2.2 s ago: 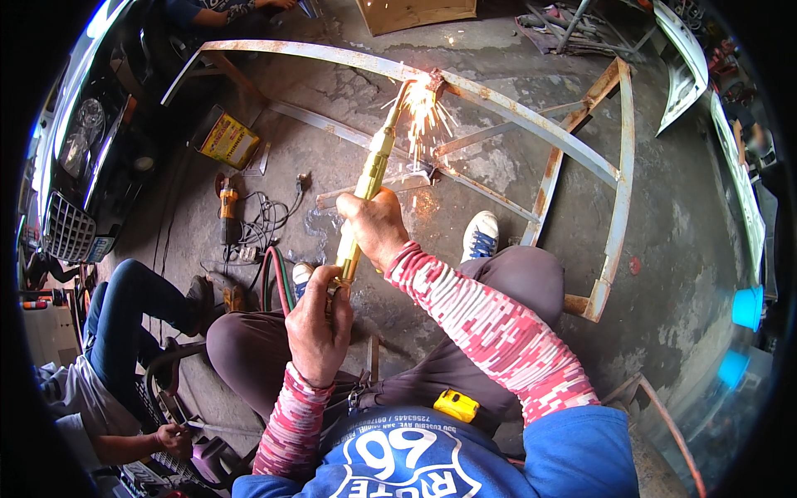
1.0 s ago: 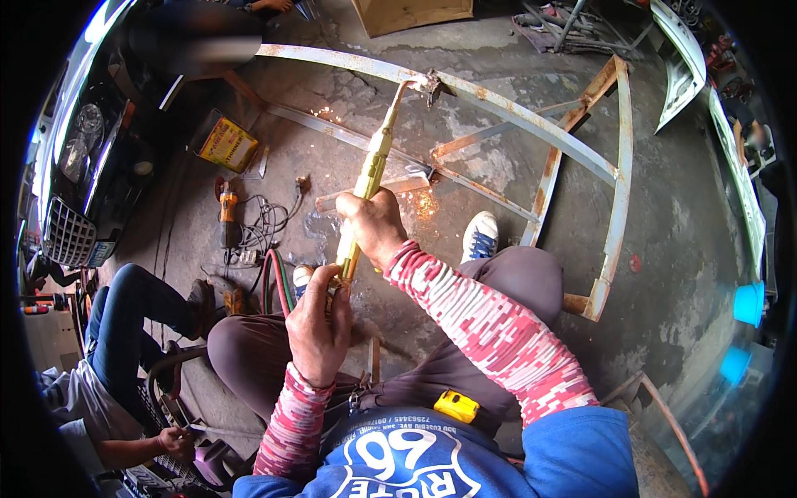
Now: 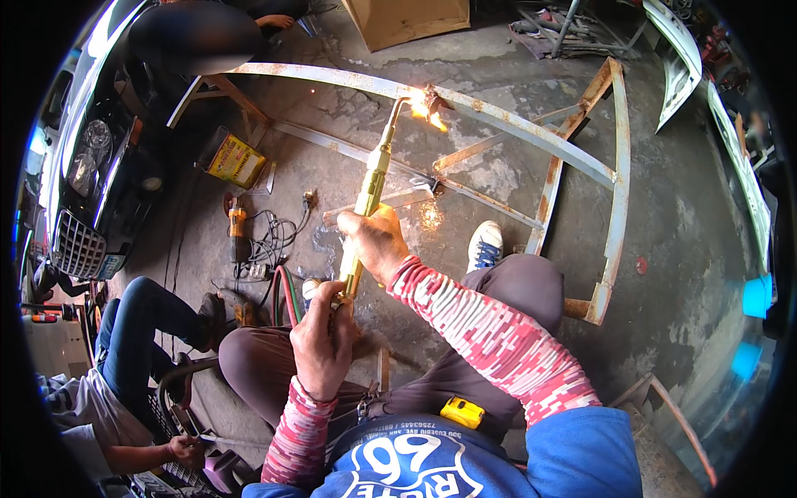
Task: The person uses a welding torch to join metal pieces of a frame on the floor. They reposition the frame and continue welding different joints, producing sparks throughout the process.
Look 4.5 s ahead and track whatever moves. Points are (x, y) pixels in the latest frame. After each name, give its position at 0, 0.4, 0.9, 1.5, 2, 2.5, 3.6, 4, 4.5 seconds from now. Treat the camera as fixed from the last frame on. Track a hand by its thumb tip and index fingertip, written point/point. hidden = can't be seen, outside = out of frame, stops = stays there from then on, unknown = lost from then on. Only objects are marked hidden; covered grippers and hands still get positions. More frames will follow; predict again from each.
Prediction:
left hand: (341, 309)/(340, 285) (344, 301)/(342, 282) (341, 300)/(338, 279) (342, 301)/(339, 282) (345, 301)/(339, 285) (345, 301)/(339, 285) (353, 306)/(336, 290) (352, 297)/(334, 282) (352, 295)/(334, 279)

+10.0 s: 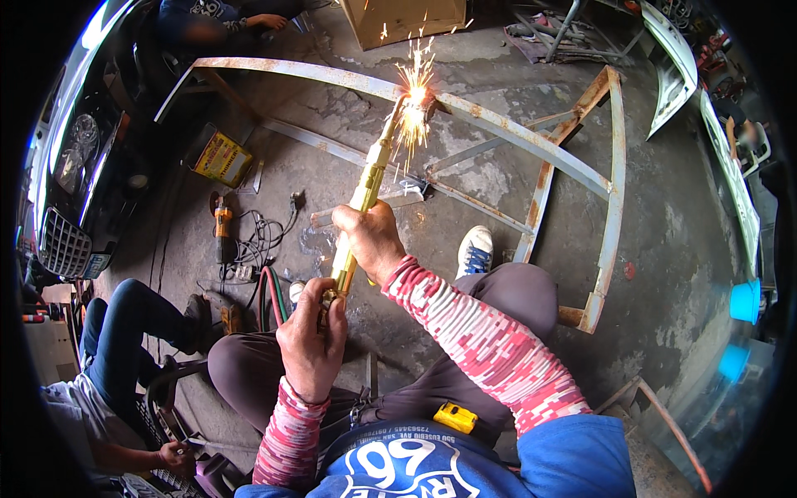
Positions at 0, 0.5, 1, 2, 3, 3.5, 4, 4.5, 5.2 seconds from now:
right hand: (338, 210)/(342, 226) (338, 210)/(341, 226) (339, 208)/(341, 225) (339, 206)/(340, 219) stops

